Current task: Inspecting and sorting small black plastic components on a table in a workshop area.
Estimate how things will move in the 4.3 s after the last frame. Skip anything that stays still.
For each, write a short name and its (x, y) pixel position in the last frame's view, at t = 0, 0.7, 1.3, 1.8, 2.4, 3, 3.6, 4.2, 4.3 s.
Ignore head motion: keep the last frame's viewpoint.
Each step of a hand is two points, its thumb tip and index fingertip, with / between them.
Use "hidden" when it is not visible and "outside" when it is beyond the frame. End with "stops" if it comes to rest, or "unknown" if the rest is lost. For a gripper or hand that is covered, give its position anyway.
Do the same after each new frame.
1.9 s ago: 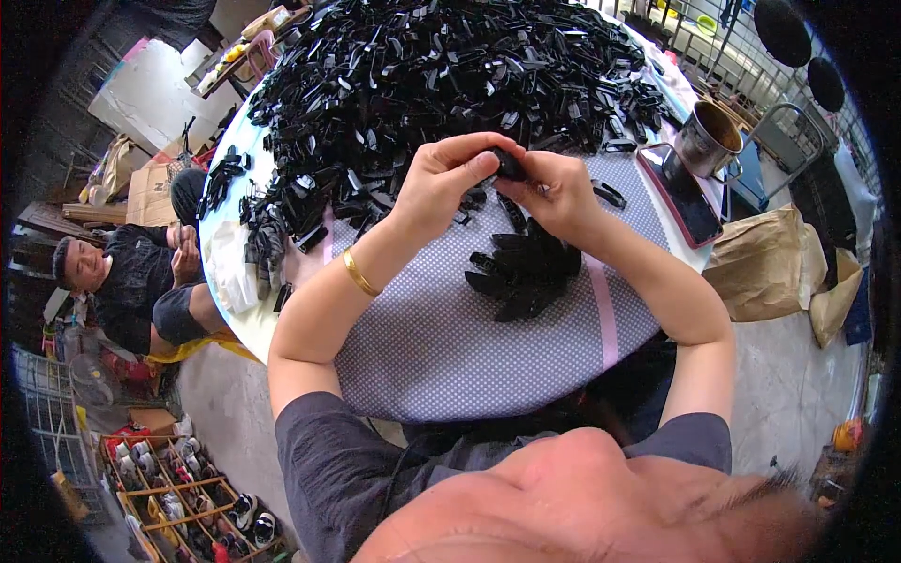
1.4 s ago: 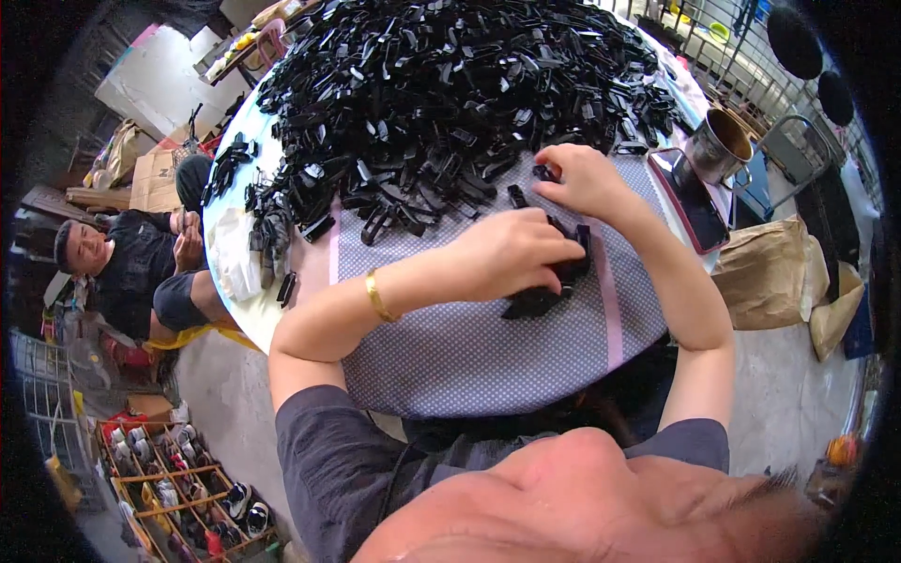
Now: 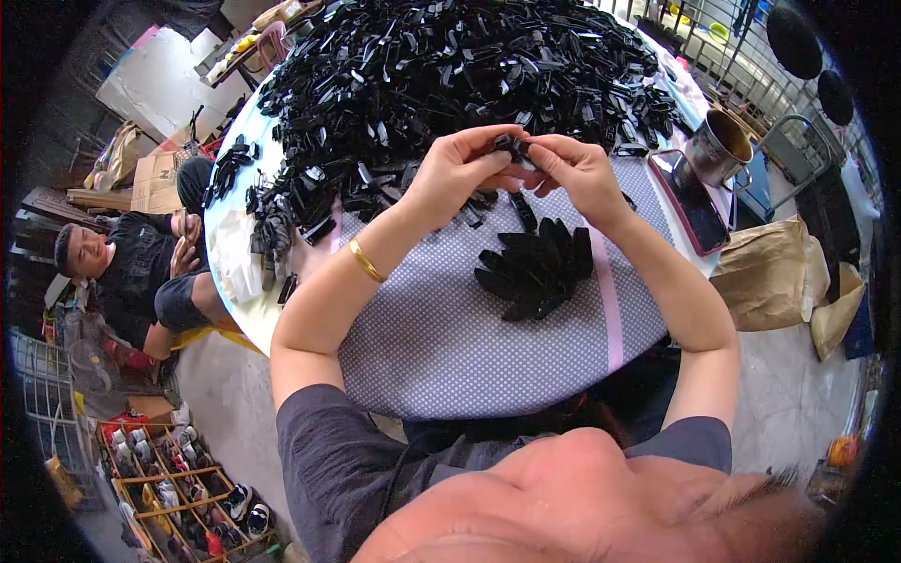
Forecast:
black plastic clip: (511, 148) (516, 152) (520, 165) (562, 292) (570, 344) stops
black plastic clip: hidden hidden hidden hidden (468, 127) (502, 138) (513, 152) (518, 160) (513, 160)
left hand: (508, 155)/(518, 134) (511, 160)/(513, 140) (507, 163)/(519, 146) (547, 293)/(570, 261) (460, 151)/(466, 132) (501, 142)/(503, 121) (510, 166)/(510, 138) (502, 154)/(515, 142) (517, 161)/(524, 142)
right hand: (534, 152)/(518, 149) (526, 157)/(525, 145) (512, 190)/(514, 166) (595, 206)/(589, 182) (541, 202)/(543, 188) (523, 164)/(513, 156) (527, 157)/(521, 152) (511, 188)/(511, 164) (543, 168)/(539, 148)

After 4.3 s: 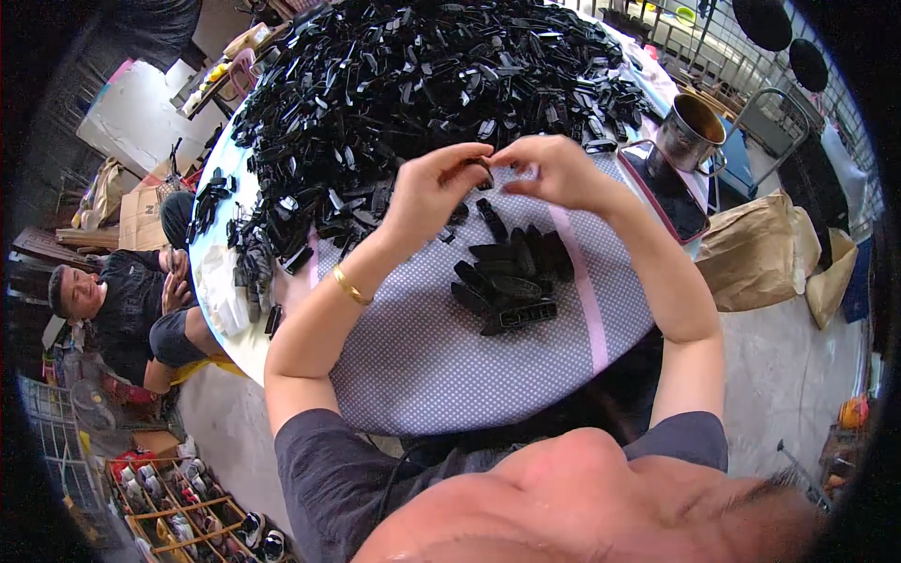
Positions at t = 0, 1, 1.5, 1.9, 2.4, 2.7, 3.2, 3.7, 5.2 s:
black plastic clip: (476, 172) (526, 300) (526, 300) (526, 300) (526, 300) (526, 300) hidden hidden hidden
black plastic clip: hidden (540, 131) (491, 134) (483, 153) (483, 157) (485, 171) (544, 272) (525, 304) (525, 304)
black plastic clip: hidden hidden hidden hidden hidden hidden (490, 151) (487, 147) (482, 168)
left hand: (479, 172)/(485, 152) (496, 131)/(490, 121) (466, 158)/(463, 120) (475, 167)/(471, 148) (468, 154)/(476, 136) (472, 167)/(484, 152) (534, 280)/(560, 251) (479, 163)/(480, 141) (484, 180)/(484, 154)
right hand: (507, 176)/(501, 156) (539, 134)/(529, 108) (516, 137)/(504, 120) (496, 170)/(487, 141) (485, 179)/(488, 156) (481, 197)/(477, 177) (511, 159)/(485, 141) (495, 151)/(490, 124) (495, 165)/(486, 168)

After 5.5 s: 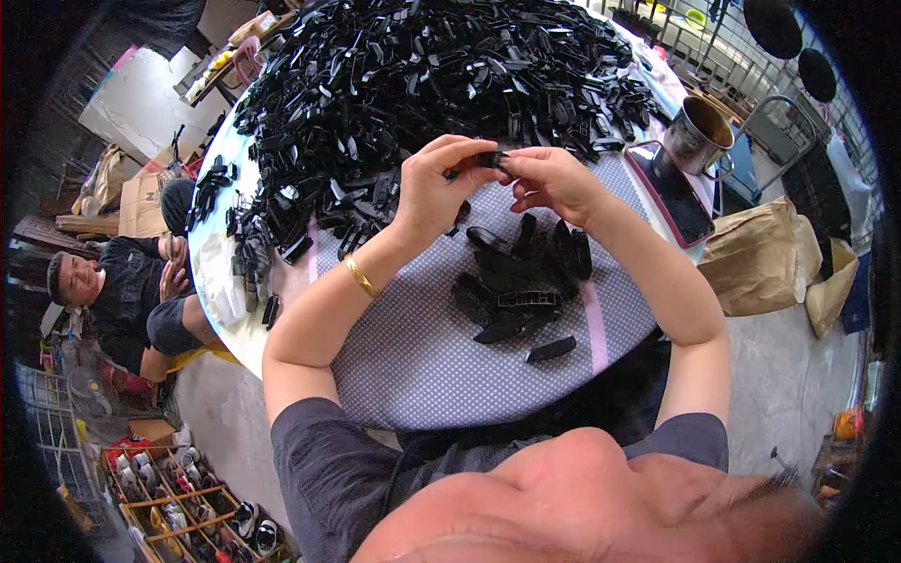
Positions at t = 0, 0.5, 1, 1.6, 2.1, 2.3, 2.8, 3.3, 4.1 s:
black plastic clip: (489, 159) (496, 155) (497, 162) (537, 233) (541, 249) stops
black plastic clip: hidden hidden hidden hidden (518, 213) (522, 206) (513, 187) (500, 169) (497, 154)
left hand: (488, 174)/(491, 146) (478, 161)/(484, 132) (485, 151)/(501, 143) (536, 235)/(545, 209) (528, 228)/(540, 181) (526, 223)/(537, 174) (508, 205)/(520, 162) (498, 177)/(500, 160) (492, 172)/(489, 148)
right hand: (504, 160)/(494, 170) (491, 169)/(486, 148) (487, 190)/(495, 171) (573, 139)/(585, 126) (541, 153)/(553, 144) (542, 157)/(550, 145) (524, 193)/(531, 178) (531, 161)/(524, 142) (510, 154)/(506, 152)

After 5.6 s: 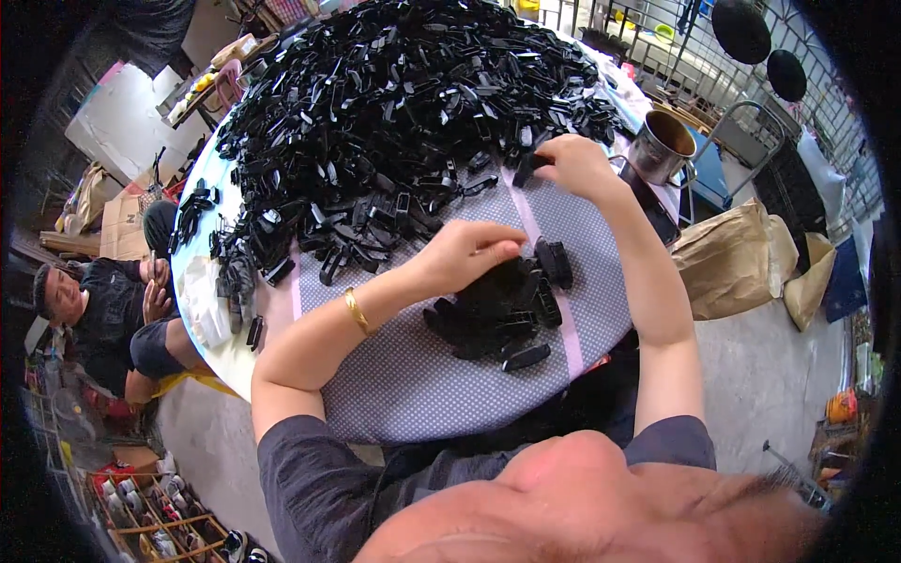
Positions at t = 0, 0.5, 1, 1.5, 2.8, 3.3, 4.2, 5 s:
black plastic clip: (527, 167) (458, 179) (454, 180) (465, 173) (519, 274) (519, 274) (519, 274) hidden
black plastic clip: hidden hidden hidden hidden (483, 209) (477, 189) (469, 195) (467, 176)
left hand: (508, 259)/(519, 240) (455, 176)/(465, 176) (463, 185)/(462, 174) (449, 178)/(451, 160) (489, 227)/(487, 176) (480, 224)/(486, 194) (464, 192)/(470, 174) (456, 186)/(455, 162)
right hand: (543, 171)/(542, 155) (489, 183)/(491, 158) (522, 171)/(521, 145) (484, 189)/(472, 162) (527, 157)/(539, 144) (506, 201)/(483, 165) (518, 199)/(522, 182) (481, 196)/(474, 171)

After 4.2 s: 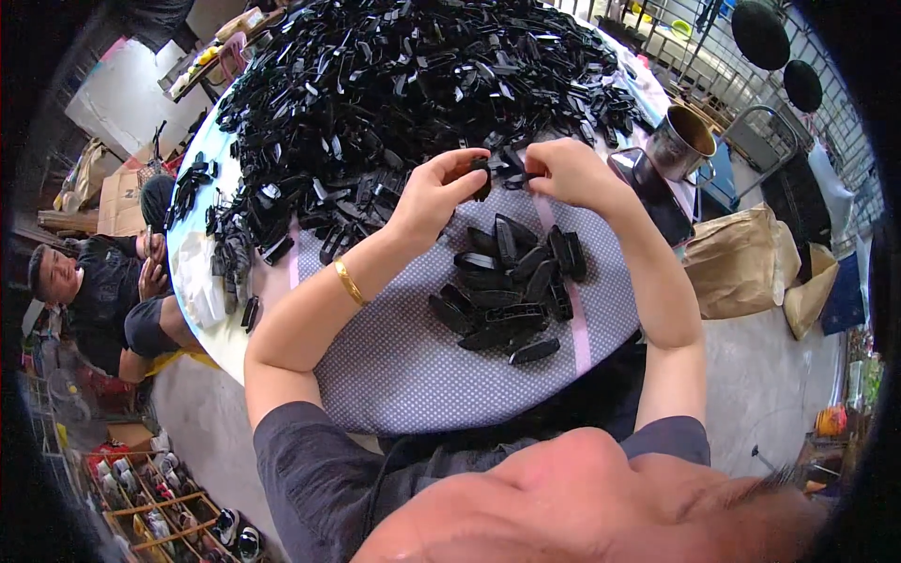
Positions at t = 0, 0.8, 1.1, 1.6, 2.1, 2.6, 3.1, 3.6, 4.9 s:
black plastic clip: (480, 177) (478, 158) (478, 160) (479, 167) (534, 243) (540, 227) stops
black plastic clip: hidden hidden hidden hidden (517, 155) (475, 144) (463, 157) (477, 155) (481, 231)
left hand: (476, 174)/(483, 156) (468, 167)/(468, 142) (471, 170)/(471, 142) (471, 165)/(484, 147) (523, 261)/(544, 228) (473, 158)/(478, 149) (466, 160)/(463, 134) (469, 166)/(466, 144) (448, 213)/(435, 158)
right hand: (531, 185)/(536, 167) (495, 179)/(488, 152) (491, 180)/(487, 151) (475, 195)/(484, 174) (520, 165)/(522, 141) (487, 162)/(482, 161) (501, 167)/(495, 150) (489, 175)/(479, 147) (485, 227)/(475, 204)

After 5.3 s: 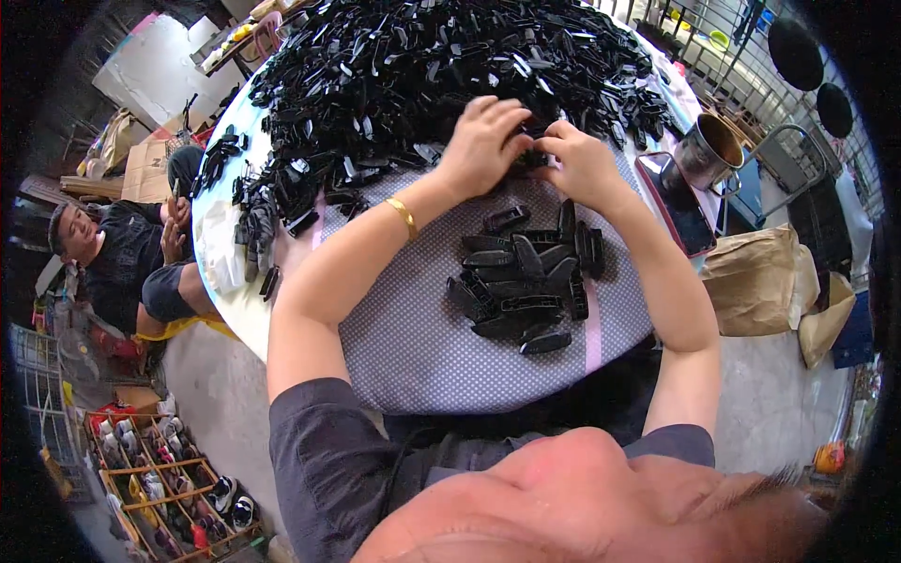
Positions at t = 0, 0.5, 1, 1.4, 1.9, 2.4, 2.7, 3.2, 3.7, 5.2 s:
black plastic clip: hidden (491, 151) (485, 153) (476, 138) (501, 150) (504, 158) (499, 164) (521, 233) hidden hidden
black plastic clip: hidden hidden hidden hidden hidden hidden hidden hidden (472, 163) (502, 161)
left hand: (519, 139)/(521, 112) (476, 170)/(483, 153) (469, 173)/(473, 156) (463, 126)/(484, 129) (492, 163)/(493, 136) (496, 157)/(501, 136) (488, 159)/(500, 142) (519, 248)/(530, 221) (478, 181)/(464, 159) (480, 144)/(485, 115)
right hand: (541, 170)/(538, 146) (535, 181)/(533, 168) (526, 173)/(519, 147) (537, 181)/(531, 161) (512, 168)/(508, 142) (507, 173)/(508, 149) (495, 191)/(503, 175) (506, 201)/(499, 184) (527, 150)/(522, 134) (496, 186)/(499, 171)

